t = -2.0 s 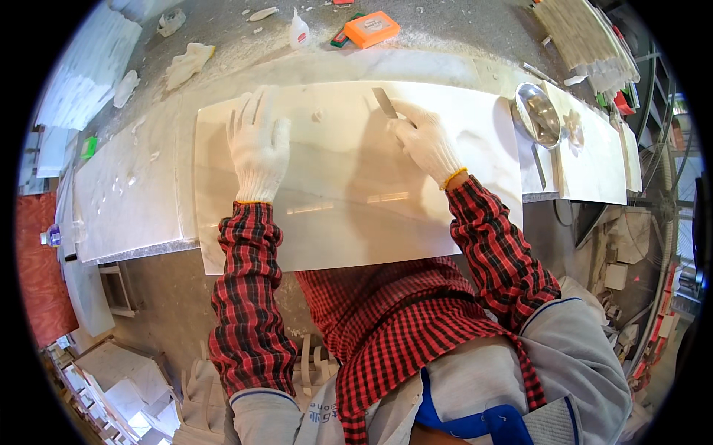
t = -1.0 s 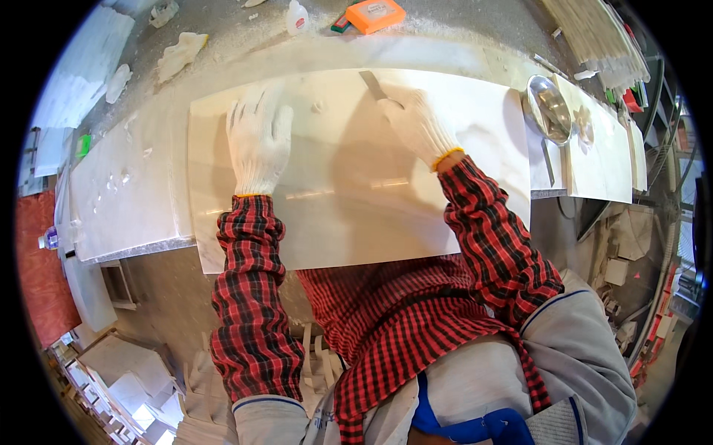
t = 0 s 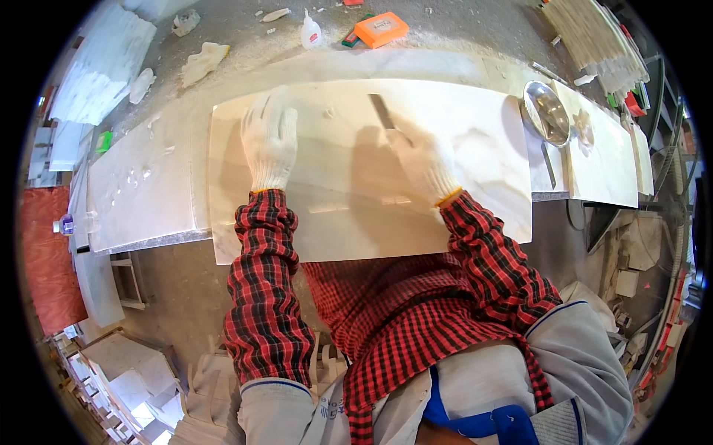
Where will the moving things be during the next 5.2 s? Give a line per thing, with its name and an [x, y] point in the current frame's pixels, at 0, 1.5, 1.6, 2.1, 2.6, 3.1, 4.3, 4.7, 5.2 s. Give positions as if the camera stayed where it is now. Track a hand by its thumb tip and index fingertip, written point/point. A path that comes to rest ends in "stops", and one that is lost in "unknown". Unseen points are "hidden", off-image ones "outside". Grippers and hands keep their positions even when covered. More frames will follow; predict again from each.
flat metal scraper blade: [383, 112] [415, 108] [413, 108] [412, 108] [411, 108] [408, 110] [375, 115] [395, 74] [546, 118]
left hand: [294, 113]/[288, 94] [327, 176]/[328, 146] [284, 162]/[280, 138] [230, 161]/[209, 136] [149, 157]/[133, 146] [276, 163]/[266, 131] [240, 177]/[277, 130] [267, 230]/[298, 191] [237, 265]/[246, 233]
right hand: [391, 135]/[392, 117] [420, 129]/[421, 118] [419, 129]/[419, 116] [419, 129]/[418, 116] [417, 130]/[416, 119] [417, 129]/[417, 115] [403, 140]/[389, 136] [423, 105]/[408, 103] [563, 136]/[558, 128]

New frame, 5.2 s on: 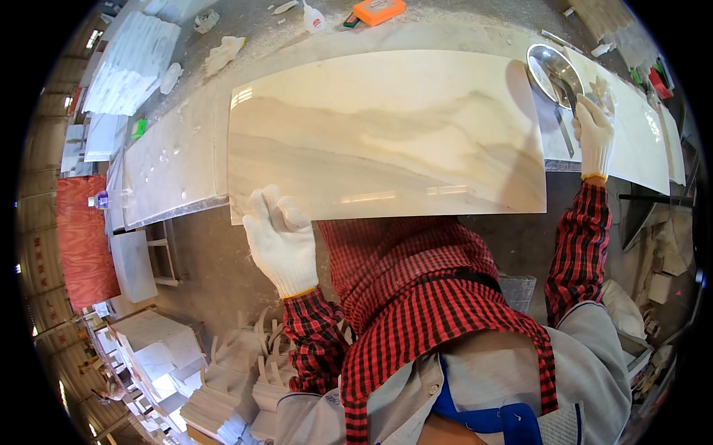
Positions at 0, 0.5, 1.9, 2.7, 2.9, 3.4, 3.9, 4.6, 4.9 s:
left hand: [244, 220]/[256, 194] [249, 226]/[262, 196] [234, 289]/[231, 279] [242, 245]/[242, 233] [241, 241]/[243, 227] [248, 235]/[248, 222] [237, 251]/[235, 237] [240, 251]/[233, 234] [239, 244]/[229, 228]
right hand: [578, 102]/[574, 95] [547, 107]/[548, 88] [264, 300]/[248, 278] [262, 128]/[274, 87] [352, 101]/[367, 56] [479, 84]/[497, 59] [310, 203]/[299, 173] [501, 163]/[517, 140] [366, 277]/[363, 248]

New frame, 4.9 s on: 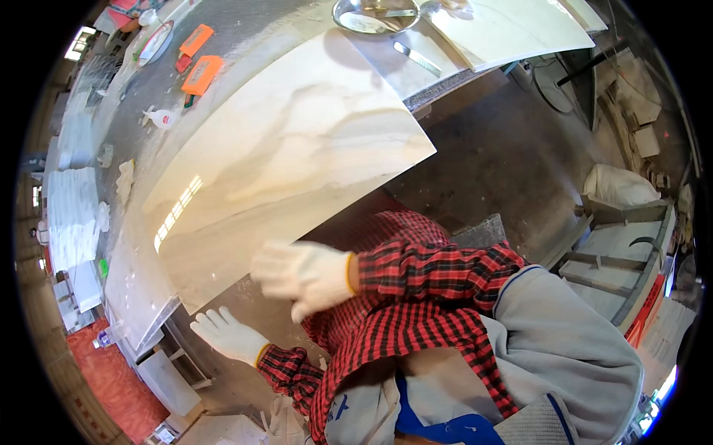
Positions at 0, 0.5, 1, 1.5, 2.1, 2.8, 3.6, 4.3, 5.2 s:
polished white marble slab: [281, 159] [281, 159] [281, 159] [301, 182] [294, 177] [301, 177] [308, 179] [293, 171] [291, 172]
left hand: [202, 328]/[193, 318] [216, 317]/[208, 302] [211, 276]/[220, 261] [243, 297]/[253, 277] [243, 294]/[249, 277] [248, 294]/[253, 273] [253, 296]/[260, 277] [252, 287]/[265, 269] [252, 289]/[257, 275]
right hand: [299, 311]/[281, 287] [342, 245]/[337, 233] [367, 163]/[354, 168] [400, 189]/[386, 192] [393, 187]/[380, 195] [442, 136]/[439, 129] [399, 45]/[400, 38] [425, 195]/[420, 192] [459, 164]/[439, 170]

